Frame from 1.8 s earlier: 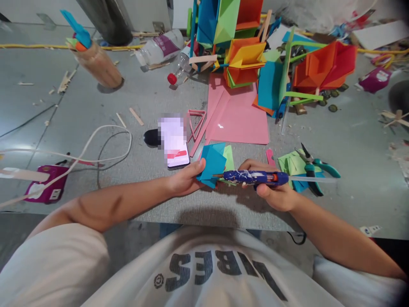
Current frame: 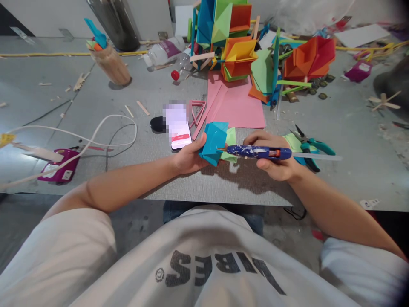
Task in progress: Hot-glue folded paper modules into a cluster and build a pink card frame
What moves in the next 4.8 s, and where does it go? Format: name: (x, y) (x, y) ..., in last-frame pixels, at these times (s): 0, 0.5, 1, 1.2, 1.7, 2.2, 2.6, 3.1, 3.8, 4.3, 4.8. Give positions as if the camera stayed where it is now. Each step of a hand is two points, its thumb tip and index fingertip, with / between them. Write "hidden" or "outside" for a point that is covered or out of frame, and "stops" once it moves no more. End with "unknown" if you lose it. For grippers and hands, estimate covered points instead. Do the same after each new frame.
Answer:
blue hot glue gun: (259, 153) (260, 149) (269, 143) (269, 145) (266, 146) (272, 139) (263, 155) (252, 159) (263, 142) (254, 164) (246, 164)
blue folded paper module: (214, 142) (215, 144) (216, 148) (216, 149) (217, 151) (212, 147) (210, 144) (210, 145) (211, 148) (210, 140) (212, 139)
light green folded paper module: (231, 142) (232, 147) (232, 152) (233, 154) (234, 155) (230, 149) (229, 143) (231, 142) (230, 154) (228, 140) (229, 141)
left hand: (207, 128)/(224, 141) (212, 132)/(226, 141) (210, 140)/(227, 143) (209, 143)/(227, 146) (209, 147)/(228, 140) (203, 136)/(222, 141) (199, 128)/(217, 139) (201, 130)/(218, 142) (204, 134)/(223, 144) (202, 127)/(221, 141) (204, 127)/(223, 139)
right hand: (255, 165)/(251, 162) (253, 160)/(257, 161) (261, 157)/(251, 153) (260, 159)/(253, 155) (253, 160)/(256, 156) (259, 154)/(257, 149) (257, 170)/(257, 164) (245, 171)/(255, 167) (250, 157)/(260, 152) (246, 179)/(245, 166) (237, 177)/(248, 170)

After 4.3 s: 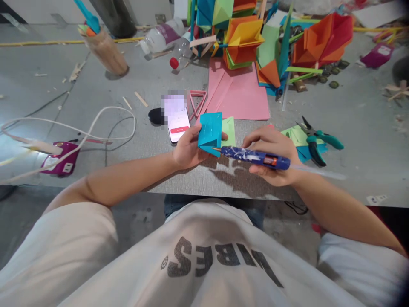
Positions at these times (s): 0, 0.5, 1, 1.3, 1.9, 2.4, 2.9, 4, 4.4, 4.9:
blue hot glue gun: (256, 158) (248, 158) (250, 157) (263, 155) (391, 121) (362, 144) (368, 148) stops
blue folded paper module: (210, 133) (213, 132) (209, 130) (207, 129) (209, 131) (211, 132) (213, 138) (205, 130) (203, 125) (209, 134)
light green folded paper module: (229, 133) (230, 134) (227, 131) (225, 128) (229, 132) (231, 134) (232, 140) (236, 136) (238, 135) (234, 140)
left hand: (202, 119)/(222, 134) (205, 120)/(225, 131) (197, 115)/(220, 128) (194, 114)/(216, 125) (200, 117)/(217, 128) (203, 119)/(220, 128) (202, 128)/(223, 137) (193, 115)/(220, 133) (204, 132)/(213, 127) (213, 155)/(220, 128)
right hand: (247, 173)/(247, 161) (238, 171)/(249, 164) (240, 168)/(256, 162) (253, 169)/(261, 161) (365, 132)/(372, 122) (361, 135)/(357, 128) (228, 136)/(234, 120) (237, 151)/(237, 134) (235, 157)/(243, 135) (224, 171)/(237, 144)

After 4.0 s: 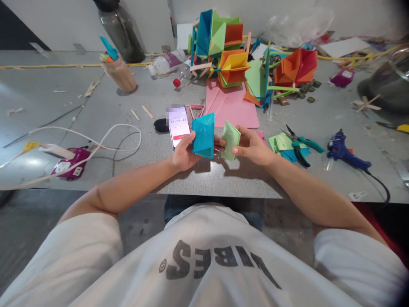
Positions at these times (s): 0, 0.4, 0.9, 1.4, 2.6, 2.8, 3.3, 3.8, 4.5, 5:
blue folded paper module: (203, 136) (202, 132) (207, 139) (208, 142) (209, 146) (208, 146) (208, 149) (208, 149) (201, 165) (202, 173)
light green folded paper module: (230, 140) (231, 138) (228, 143) (224, 144) (219, 147) (218, 149) (217, 151) (217, 152) (214, 168) (215, 170)
left hand: (193, 123)/(216, 138) (203, 137)/(210, 134) (210, 156)/(216, 134) (210, 168)/(217, 137) (214, 174)/(220, 138) (214, 174)/(220, 139) (213, 178)/(222, 143) (213, 178)/(224, 144) (219, 182)/(224, 150) (217, 172)/(220, 158)
right hand: (231, 151)/(231, 139) (229, 155)/(236, 139) (220, 169)/(231, 147) (216, 172)/(228, 149) (213, 175)/(220, 149) (213, 175)/(218, 150) (213, 176)/(215, 149) (213, 177)/(217, 152) (216, 184)/(214, 166) (219, 168)/(218, 139)

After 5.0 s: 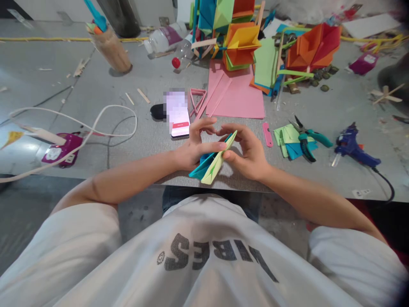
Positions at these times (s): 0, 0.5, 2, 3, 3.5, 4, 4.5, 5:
blue folded paper module: (202, 165) (210, 169) (215, 156) (214, 141) (210, 129) (207, 128) (216, 136) (227, 118)
light green folded paper module: (216, 162) (220, 166) (225, 161) (220, 154) (216, 146) (214, 141) (218, 151) (233, 127)
left hand: (217, 164)/(222, 150) (219, 164)/(223, 153) (213, 185)/(221, 164) (208, 158)/(220, 160) (203, 138)/(220, 154) (200, 130)/(223, 145) (214, 143)/(222, 155) (171, 109)/(172, 101)
right hand: (221, 160)/(220, 129) (222, 156)/(222, 133) (230, 155)/(229, 149) (256, 123)/(258, 121) (270, 111)/(269, 114) (258, 123)/(255, 131) (229, 138)/(228, 130) (248, 119)/(250, 114)

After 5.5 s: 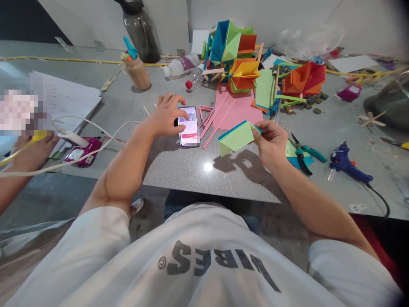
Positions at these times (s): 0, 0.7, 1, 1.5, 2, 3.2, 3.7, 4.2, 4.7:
blue folded paper module: (232, 130) (232, 142) (229, 145) (227, 147) (228, 143) (228, 122) (228, 133) (229, 140) (224, 142)
light green folded paper module: (237, 138) (225, 155) (221, 157) (219, 160) (217, 156) (233, 131) (229, 140) (224, 152) (222, 149)
left hand: (183, 126)/(186, 121) (221, 149)/(222, 136) (223, 155)/(225, 143) (221, 154)/(226, 145) (219, 148)/(222, 141) (222, 141)/(218, 139) (214, 143)/(216, 135) (215, 136)/(214, 136) (221, 144)/(219, 142)
right hand: (249, 132)/(251, 129) (230, 145)/(232, 142) (228, 150)/(228, 148) (228, 151)/(227, 152) (252, 128)/(246, 136) (242, 132)/(246, 131) (231, 140)/(235, 139) (222, 156)/(237, 123) (226, 150)/(228, 149)

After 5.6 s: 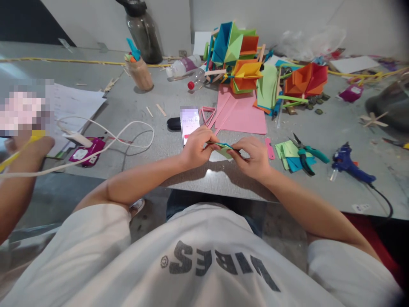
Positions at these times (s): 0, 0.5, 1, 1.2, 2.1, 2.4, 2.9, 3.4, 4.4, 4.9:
blue folded paper module: (224, 145) (224, 146) (222, 144) (225, 144) (230, 135) (229, 135) (233, 131) (234, 127) (228, 141) (229, 138)
light green folded paper module: (223, 151) (222, 150) (222, 148) (223, 150) (231, 142) (230, 142) (232, 139) (232, 136) (227, 144) (226, 142)
left hand: (226, 147)/(217, 148) (225, 151)/(218, 148) (225, 149)/(222, 143) (223, 144)/(215, 145) (221, 140)/(214, 141) (218, 138)/(210, 143) (212, 133)/(212, 136) (211, 129)/(212, 132) (215, 138)/(215, 140) (211, 138)/(211, 140)
right hand: (227, 151)/(229, 153) (225, 152)/(226, 151) (229, 149)/(229, 153) (227, 151)/(228, 152) (238, 142)/(238, 145) (237, 142)/(237, 144) (239, 140)/(240, 142) (240, 137)/(241, 138) (230, 147)/(230, 145) (231, 146)/(233, 145)

